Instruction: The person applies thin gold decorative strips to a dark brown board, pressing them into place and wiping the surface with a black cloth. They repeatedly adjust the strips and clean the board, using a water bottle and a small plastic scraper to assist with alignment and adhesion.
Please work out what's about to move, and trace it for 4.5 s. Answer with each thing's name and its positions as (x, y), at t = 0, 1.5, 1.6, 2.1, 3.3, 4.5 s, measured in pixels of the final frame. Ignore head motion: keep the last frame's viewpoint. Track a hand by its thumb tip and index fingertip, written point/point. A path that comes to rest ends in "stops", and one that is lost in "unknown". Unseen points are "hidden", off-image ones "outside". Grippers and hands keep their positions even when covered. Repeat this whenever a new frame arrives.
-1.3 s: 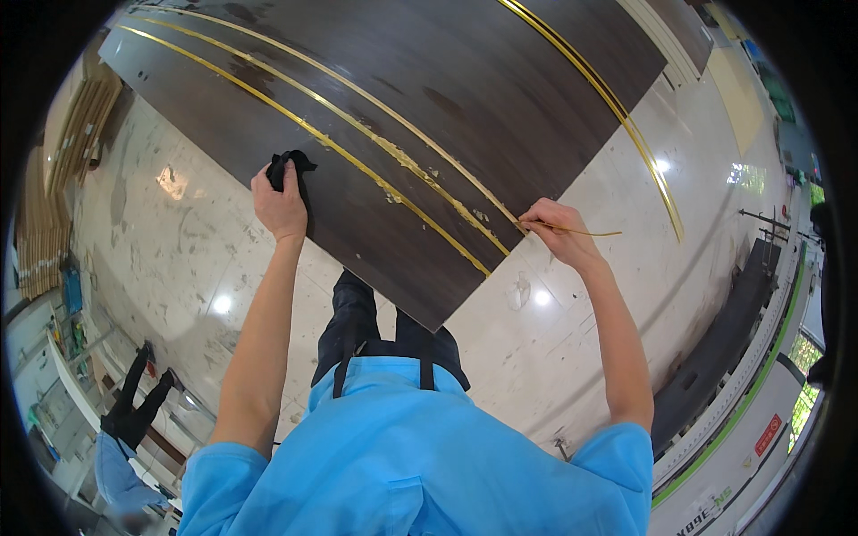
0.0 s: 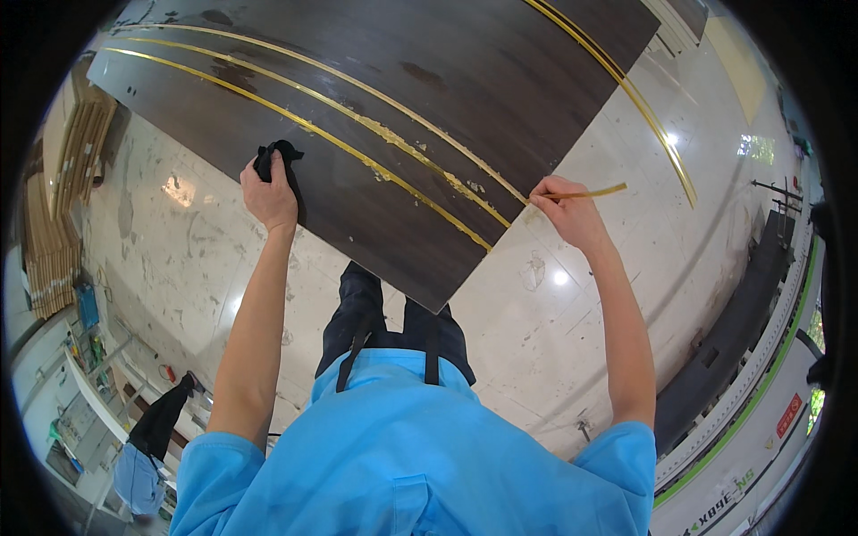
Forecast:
black cloth: (277, 157) (279, 157) (277, 157) (293, 163) (156, 267) (94, 109)
short gold strip offcut: (579, 194) (591, 201) (582, 183) (588, 175) (179, 172) outside
left hand: (276, 151)/(264, 155) (277, 151)/(266, 155) (277, 151)/(266, 155) (297, 162)/(288, 161) (148, 265)/(152, 257) (90, 114)/(94, 111)
right hand: (534, 197)/(539, 200) (539, 197)/(542, 205) (536, 194)/(540, 200) (531, 164)/(526, 168) (163, 184)/(168, 188) (133, 30)/(145, 19)

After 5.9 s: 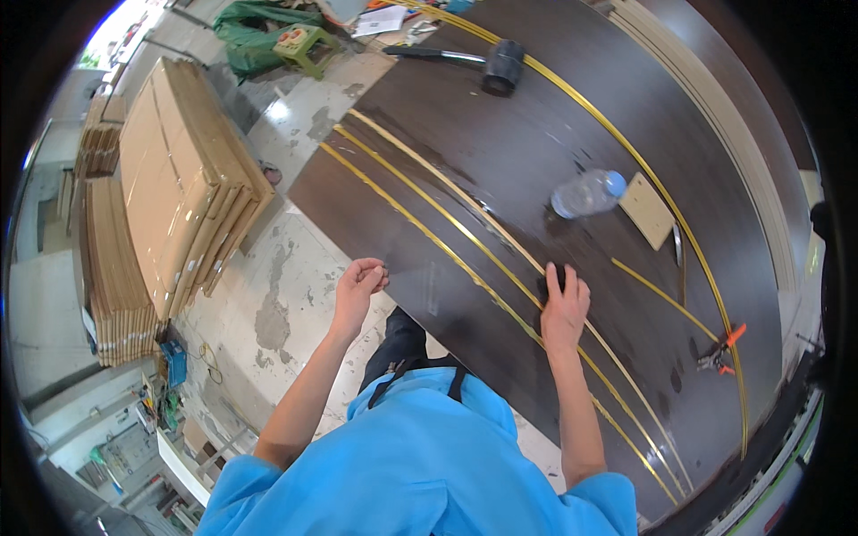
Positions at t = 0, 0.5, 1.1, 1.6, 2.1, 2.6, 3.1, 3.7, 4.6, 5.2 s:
black cloth: (555, 276) (455, 199) (391, 129) (401, 152) (422, 168) (379, 134) (461, 183) (397, 135) (425, 127) (424, 151)
left hand: (379, 267)/(382, 263) (349, 190)/(346, 186) (357, 192)/(352, 189) stops
right hand: (554, 293)/(550, 263) (465, 201)/(464, 183) (392, 135)/(392, 125) (405, 150)/(405, 136) (426, 179)/(423, 169) (392, 141)/(394, 133) (465, 188)/(467, 178) (399, 139)/(405, 132) (423, 130)/(431, 123) (432, 149)/(440, 141)

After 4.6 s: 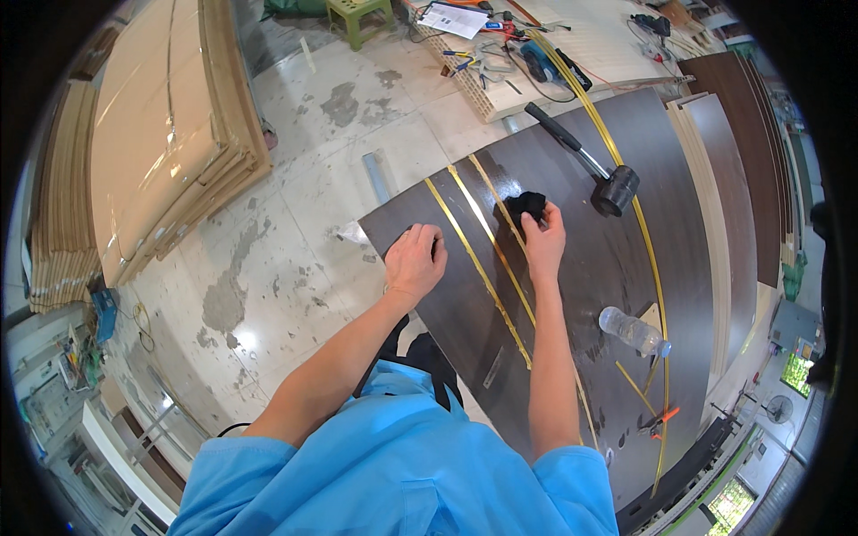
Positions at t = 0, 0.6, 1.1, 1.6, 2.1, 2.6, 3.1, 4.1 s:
black cloth: (527, 206) (514, 227) (520, 228) (508, 226) (515, 229) (513, 220) (492, 189) (513, 219)
right hand: (526, 211)/(532, 204) (523, 231)/(532, 225) (522, 235)/(529, 226) (513, 233)/(516, 222) (518, 228)/(524, 222) (514, 225)/(514, 217) (496, 191)/(496, 184) (515, 225)/(515, 218)

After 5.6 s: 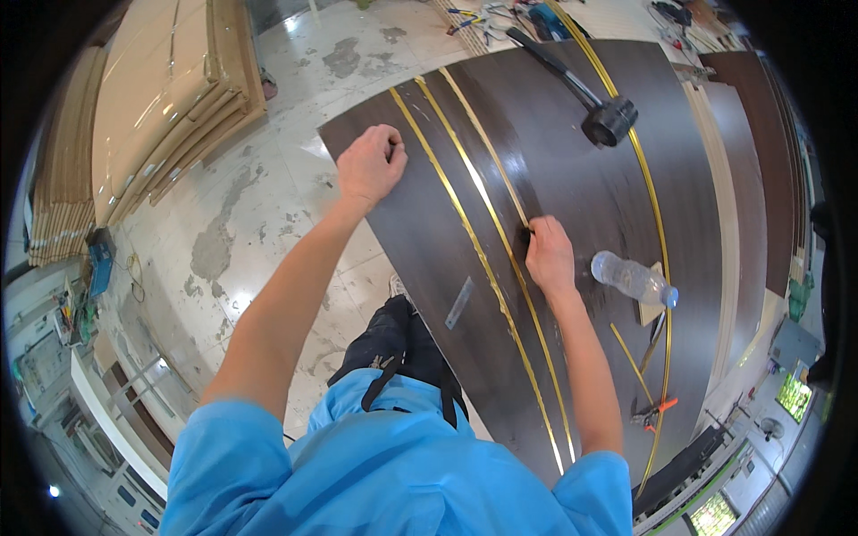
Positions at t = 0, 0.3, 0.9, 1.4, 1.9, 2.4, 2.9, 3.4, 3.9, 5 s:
black cloth: (528, 232) (486, 131) (535, 239) (564, 357) (576, 391) (565, 411) (567, 423) (555, 433) (545, 438) (536, 420)
left hand: (399, 148)/(395, 143) (401, 153)/(397, 147) (401, 164)/(396, 155) (461, 313)/(456, 302) (564, 409)/(565, 386) (559, 411)/(562, 406) (556, 422)/(556, 402) (550, 424)/(554, 421) (543, 427)/(547, 421) (536, 419)/(534, 409)
right hand: (535, 235)/(532, 229) (491, 133)/(488, 128) (539, 242)/(538, 237) (570, 357)/(572, 354) (585, 393)/(582, 382) (592, 421)/(598, 403) (569, 430)/(570, 424) (569, 433)/(572, 426) (554, 448)/(563, 431) (538, 424)/(546, 412)

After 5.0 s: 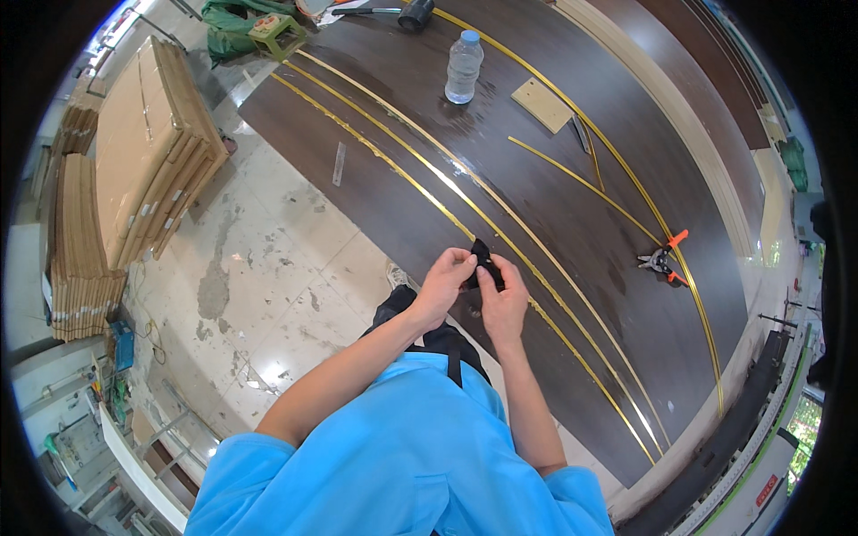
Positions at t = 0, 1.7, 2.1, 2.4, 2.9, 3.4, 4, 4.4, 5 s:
black cloth: (483, 265) (483, 191) (419, 142) (406, 128) (380, 106) (476, 187) (371, 86) (467, 168) (411, 123)
left hand: (474, 256)/(476, 256) (364, 184)/(358, 184) (371, 186)/(364, 185) stops
right hand: (486, 269)/(494, 256) (495, 211)/(495, 194) (427, 146)/(420, 135) (415, 135)/(405, 123) (389, 109)/(374, 100) (489, 191)/(468, 173) (366, 90)/(365, 84) (471, 171)/(458, 159) (414, 125)/(410, 117)

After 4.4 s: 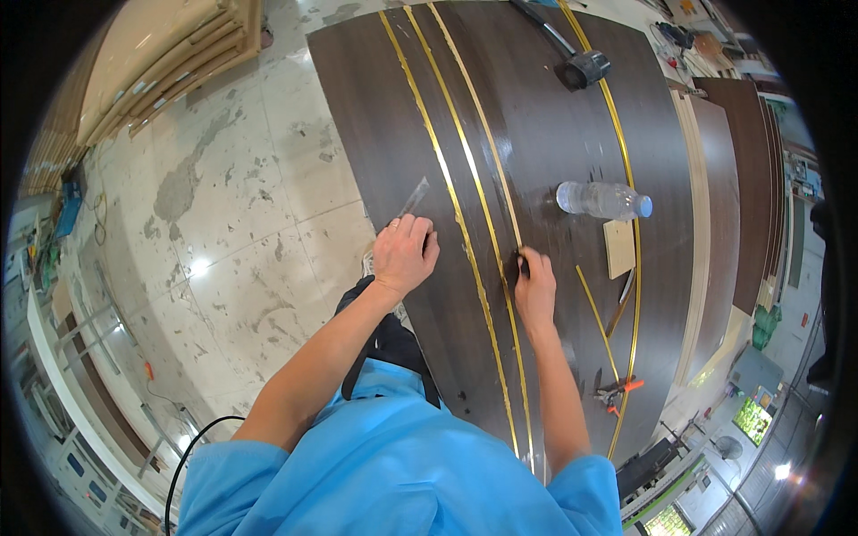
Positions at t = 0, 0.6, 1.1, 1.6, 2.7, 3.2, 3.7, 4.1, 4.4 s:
black cloth: (523, 264) (501, 181) (533, 353) (533, 355) (533, 357) (540, 417) (530, 302) (533, 282) (542, 358)
left hand: (432, 236)/(426, 235) (429, 231)/(424, 228) (431, 265)/(428, 260) (434, 269)/(433, 266) (449, 321)/(447, 314) (456, 338)/(454, 334) (460, 348)/(460, 346) (459, 345)/(459, 343) (462, 359)/(458, 351)
right hand: (524, 268)/(522, 250) (502, 185)/(504, 173) (534, 360)/(534, 344) (533, 364)/(533, 350) (536, 363)/(536, 354) (540, 424)/(541, 415) (532, 309)/(531, 299) (534, 292)/(540, 276) (542, 366)/(546, 355)

